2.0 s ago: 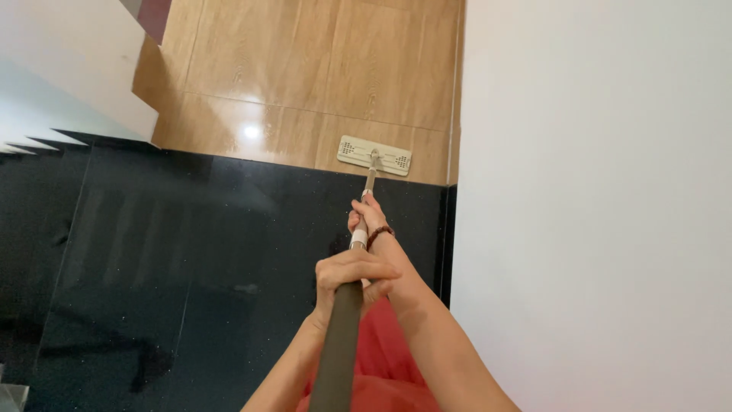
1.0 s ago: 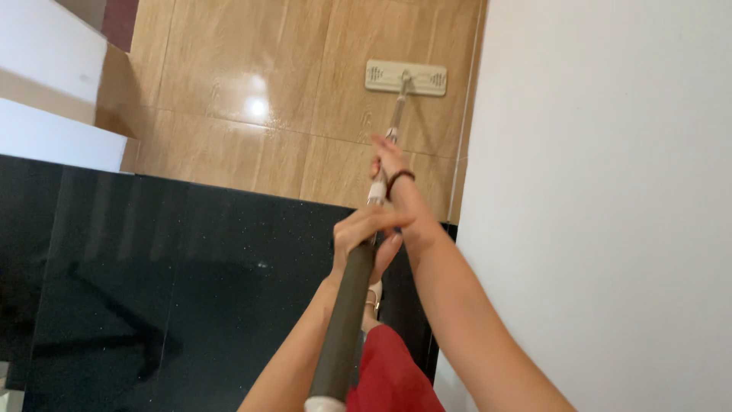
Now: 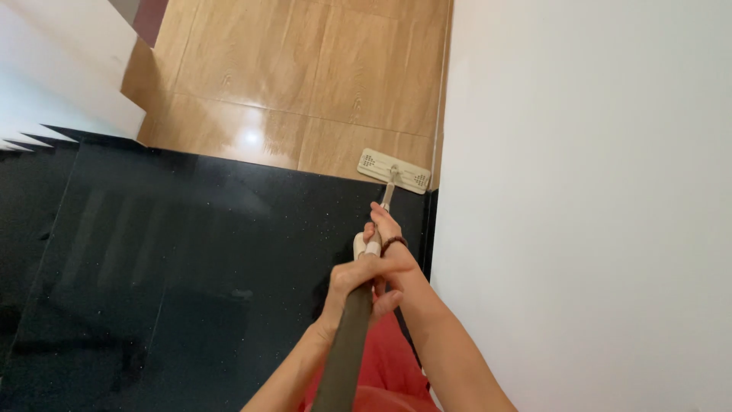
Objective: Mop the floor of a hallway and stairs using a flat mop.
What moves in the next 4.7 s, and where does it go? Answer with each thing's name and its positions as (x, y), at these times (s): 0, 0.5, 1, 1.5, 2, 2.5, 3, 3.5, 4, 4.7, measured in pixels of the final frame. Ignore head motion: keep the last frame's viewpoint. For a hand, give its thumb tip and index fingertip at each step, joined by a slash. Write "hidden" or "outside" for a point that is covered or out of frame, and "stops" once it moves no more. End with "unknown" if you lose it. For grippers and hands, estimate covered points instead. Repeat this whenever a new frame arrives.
flat mop with cream head and grey grip: (373, 246) (380, 240) (415, 165) (424, 178) (349, 241) (258, 287) (252, 188) (246, 219) (179, 291) (211, 204)
left hand: (402, 292)/(404, 264) (410, 276)/(420, 267) (452, 169)/(460, 155) (452, 193)/(467, 180) (365, 280)/(375, 273) (254, 352)/(265, 337) (248, 208)/(252, 195) (237, 256)/(245, 241) (148, 352)/(153, 344) (192, 243)/(194, 232)
right hand: (373, 212)/(372, 202) (374, 209)/(372, 200) (402, 153)/(396, 143) (412, 158)/(408, 148) (345, 209)/(340, 201) (259, 245)/(254, 236) (254, 165)/(248, 155) (251, 190)/(245, 179) (196, 249)/(192, 239) (221, 179)/(217, 166)

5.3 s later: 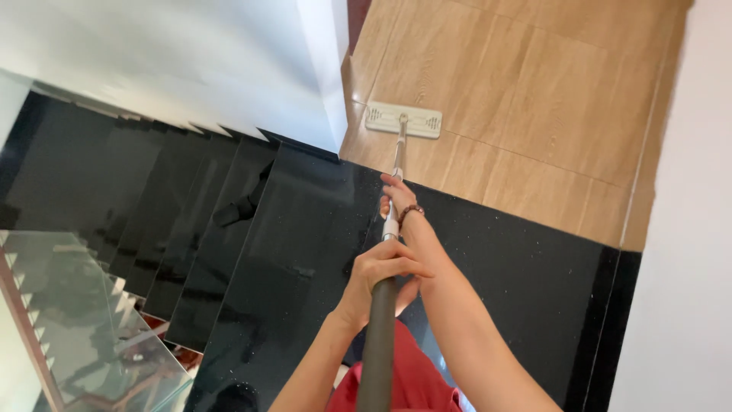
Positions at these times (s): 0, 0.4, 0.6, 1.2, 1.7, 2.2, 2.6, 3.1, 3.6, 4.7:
flat mop with cream head and grey grip: (391, 228) (357, 289) (353, 327) (383, 303) (440, 279) (447, 354) outside (484, 320) (518, 305) outside
left hand: (416, 281)/(429, 272) (368, 401)/(373, 388) outside (412, 388)/(430, 402) (481, 363)/(496, 353) outside outside outside outside outside
right hand: (384, 187)/(382, 175) (363, 238)/(364, 225) (363, 269)/(366, 255) (378, 251)/(381, 237) (434, 232)/(435, 217) (442, 293)/(445, 276) (452, 343)/(441, 348) (467, 259)/(467, 266) (486, 246)/(494, 243) outside/(558, 374)

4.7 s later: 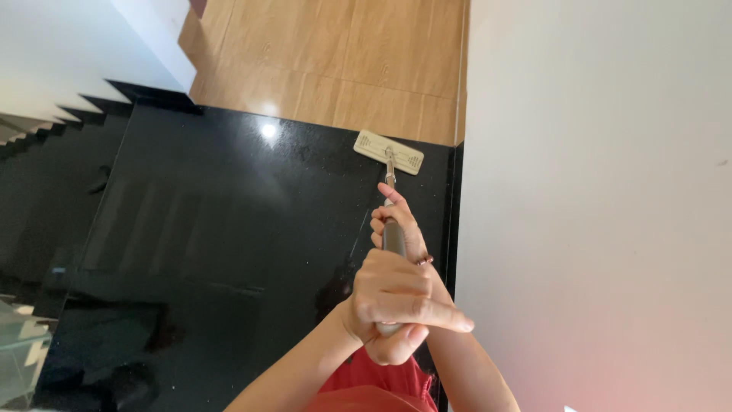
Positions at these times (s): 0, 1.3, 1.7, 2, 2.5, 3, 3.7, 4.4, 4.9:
flat mop with cream head and grey grip: (392, 227) (435, 278) (441, 209) (426, 141) (373, 201) (237, 334) (238, 166) (171, 200) (45, 312)
left hand: (420, 320)/(459, 324) (476, 383)/(489, 396) (475, 304)/(470, 303) (457, 179)/(439, 194) (375, 263)/(373, 273) outside (243, 225)/(236, 227) (131, 275)/(129, 279) outside
right hand: (382, 206)/(382, 187) (410, 263)/(418, 258) (448, 190)/(429, 215) (412, 144)/(415, 151) (377, 179)/(378, 206) (258, 276)/(269, 306) (258, 151)/(256, 174) (205, 178)/(209, 192) (118, 258)/(125, 292)

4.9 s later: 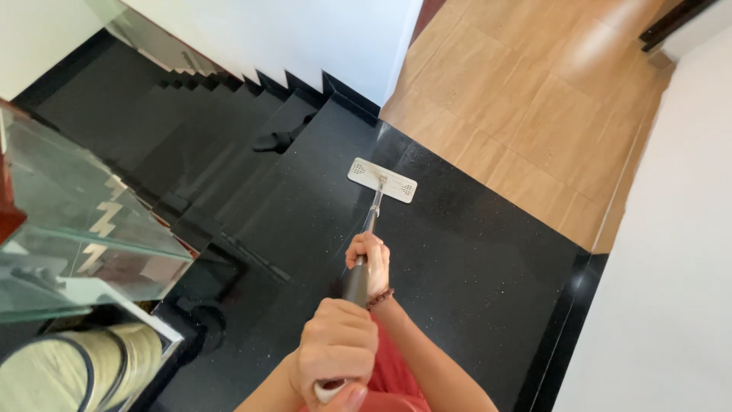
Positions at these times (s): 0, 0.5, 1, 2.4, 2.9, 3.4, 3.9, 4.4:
flat mop with cream head and grey grip: (360, 264) (370, 152) (342, 131) (225, 258) (271, 241) (290, 297) (318, 303) (408, 184)
left hand: (368, 388)/(348, 378) (368, 185)/(353, 192) (333, 162)/(320, 165) (133, 405)/(129, 391) (226, 330)/(220, 325) outside outside (396, 230)/(387, 237)
right hand: (369, 232)/(361, 262) (371, 149)/(369, 170) (335, 144)/(335, 160) (260, 223)/(257, 247) (301, 213)/(293, 233) (326, 256)/(316, 282) (357, 267)/(334, 294) (419, 162)/(404, 190)

